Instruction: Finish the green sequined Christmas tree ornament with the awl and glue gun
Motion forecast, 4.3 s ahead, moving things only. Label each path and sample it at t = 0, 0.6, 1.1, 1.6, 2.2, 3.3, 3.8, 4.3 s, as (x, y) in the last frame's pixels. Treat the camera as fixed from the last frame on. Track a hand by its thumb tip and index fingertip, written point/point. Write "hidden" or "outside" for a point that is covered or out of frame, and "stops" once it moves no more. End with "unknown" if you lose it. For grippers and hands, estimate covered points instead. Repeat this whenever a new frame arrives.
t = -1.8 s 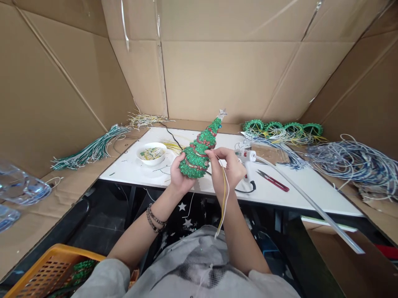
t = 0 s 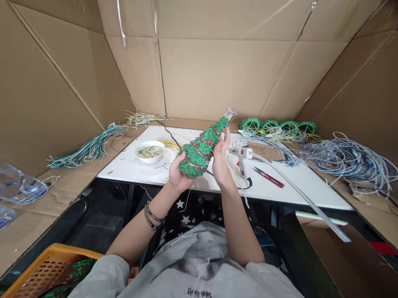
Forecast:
green sequined Christmas tree ornament: (201, 151) (204, 152) (207, 151) (209, 153) (217, 150) (222, 151) (229, 151) (223, 153)
yellow and white wire pair: (235, 178) (244, 178) (241, 179) (237, 154) hidden (200, 180) (201, 178) (206, 191)
left hand: (187, 150)/(192, 142) (189, 150)/(194, 143) (196, 158)/(200, 148) (194, 153)/(201, 146) (206, 161)/(203, 155) (197, 156)/(194, 161) (202, 160)/(195, 168) (212, 181)/(211, 181)
right hand: (222, 141)/(227, 125) (237, 145)/(242, 122) (233, 147)/(222, 133) (234, 149)/(226, 137) (244, 145)/(236, 135) (251, 151)/(253, 138) (265, 150)/(259, 137) (259, 148)/(249, 132)

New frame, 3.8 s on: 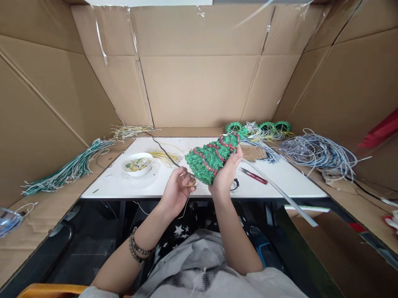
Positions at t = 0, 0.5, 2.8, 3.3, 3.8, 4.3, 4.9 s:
green sequined Christmas tree ornament: (213, 157) (206, 159) (173, 144) (178, 148) (179, 153) (186, 156) (185, 154)
yellow and white wire pair: (188, 186) (194, 198) (176, 198) (173, 195) stops
left hand: (188, 168)/(182, 176) (199, 188)/(198, 188) (152, 155)/(159, 146) (160, 158)/(167, 148) (165, 162)/(172, 151) (172, 164)/(178, 151) (177, 168)/(180, 154)
right hand: (242, 153)/(238, 141) (236, 152)/(228, 138) unknown

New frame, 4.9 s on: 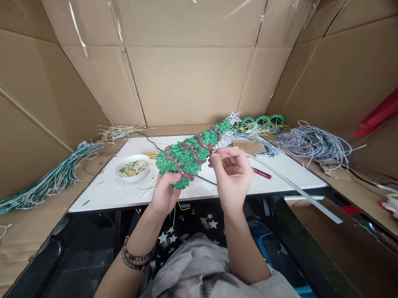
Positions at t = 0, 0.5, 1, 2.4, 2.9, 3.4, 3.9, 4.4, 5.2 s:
green sequined Christmas tree ornament: (190, 155) (190, 154) (190, 155) (194, 158) (178, 155) (173, 154) stops
yellow and white wire pair: (180, 206) (179, 204) (181, 205) (195, 211) (190, 208) stops
white hot glue gun: (230, 154) (230, 154) (230, 154) (230, 154) (230, 154) (226, 155) (211, 172) (204, 173) (205, 173)
left hand: (183, 172)/(184, 155) (182, 172)/(184, 162) (180, 171)/(183, 155) (181, 170)/(185, 161) (163, 168)/(167, 159) (160, 166)/(163, 160) (160, 166)/(164, 155) (161, 168)/(164, 158) (162, 166)/(166, 155)
right hand: (214, 154)/(218, 154) (212, 157)/(215, 157) (212, 156)/(215, 156) (213, 156)/(210, 149) (225, 166)/(234, 176) (225, 162)/(226, 161) (219, 173)/(211, 171) (212, 173)/(206, 171) (213, 173)/(206, 172)

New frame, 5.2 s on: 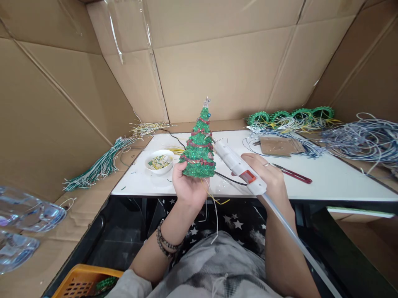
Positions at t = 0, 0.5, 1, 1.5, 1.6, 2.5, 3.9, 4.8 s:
green sequined Christmas tree ornament: (200, 147) (200, 147) (200, 147) (200, 147) (200, 147) (200, 147) (201, 141) (220, 149)
white hot glue gun: (239, 167) (240, 167) (239, 167) (239, 167) (239, 167) (237, 169) (254, 154) (263, 155)
left hand: (188, 160)/(192, 149) (188, 160)/(190, 148) (188, 160)/(192, 149) (188, 160)/(190, 150) (188, 160)/(190, 149) (187, 160)/(189, 151) (184, 161)/(191, 148) (197, 157)/(208, 148)
right hand: (241, 169)/(233, 168) (243, 168)/(233, 169) (242, 168)/(233, 168) (243, 168)/(233, 168) (243, 167)/(233, 168) (240, 168)/(232, 166) (248, 160)/(254, 164) (219, 161)/(225, 139)

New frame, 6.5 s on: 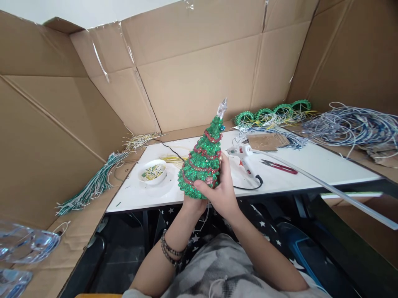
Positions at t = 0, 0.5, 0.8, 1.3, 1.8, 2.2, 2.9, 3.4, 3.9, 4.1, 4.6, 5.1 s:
green sequined Christmas tree ornament: (203, 161) (200, 164) (199, 163) (196, 163) (191, 165) (196, 164) (178, 157) (174, 157) (169, 157) (169, 157) (171, 158) (177, 156)
wooden-handled awl: hidden hidden hidden hidden hidden hidden (206, 154) (206, 154) (206, 154) (203, 153) (204, 140) (242, 191)
left hand: (200, 164)/(205, 155) (198, 166)/(202, 159) (198, 168)/(200, 163) (190, 164)/(193, 157) (185, 164)/(190, 155) (192, 164)/(200, 159) (172, 163)/(177, 159) unknown
right hand: (193, 181)/(209, 148) (191, 183)/(207, 148) (190, 183)/(204, 149) (185, 185)/(203, 149) (178, 188)/(197, 150) (185, 186)/(205, 149) (245, 173)/(238, 167) (278, 161)/(273, 167) (204, 165)/(206, 171) (198, 157)/(201, 152) (207, 144)/(205, 145) (201, 183)/(212, 179)

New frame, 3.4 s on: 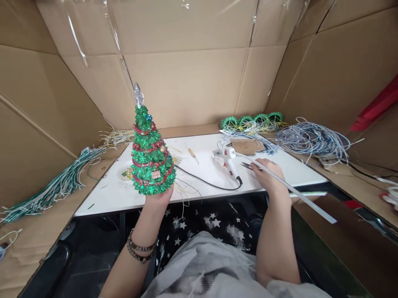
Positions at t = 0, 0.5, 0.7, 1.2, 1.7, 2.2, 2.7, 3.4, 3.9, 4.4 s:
green sequined Christmas tree ornament: (159, 157) (155, 156) (154, 157) (157, 158) (163, 156) (163, 157) (165, 157) (171, 159) (172, 158) (175, 160)
wooden-handled awl: (193, 155) (193, 155) (190, 154) (191, 141) (227, 193) (210, 186) (212, 176) (221, 168) (232, 179) (206, 163)
right hand: (255, 165)/(251, 169) (189, 166)/(192, 171) (185, 157)/(187, 152) (194, 146)/(191, 146) (187, 185)/(200, 181) (178, 180)/(186, 174) (176, 175)/(183, 168) (189, 167)/(195, 164) (196, 170)/(206, 167) (194, 164)/(193, 137)

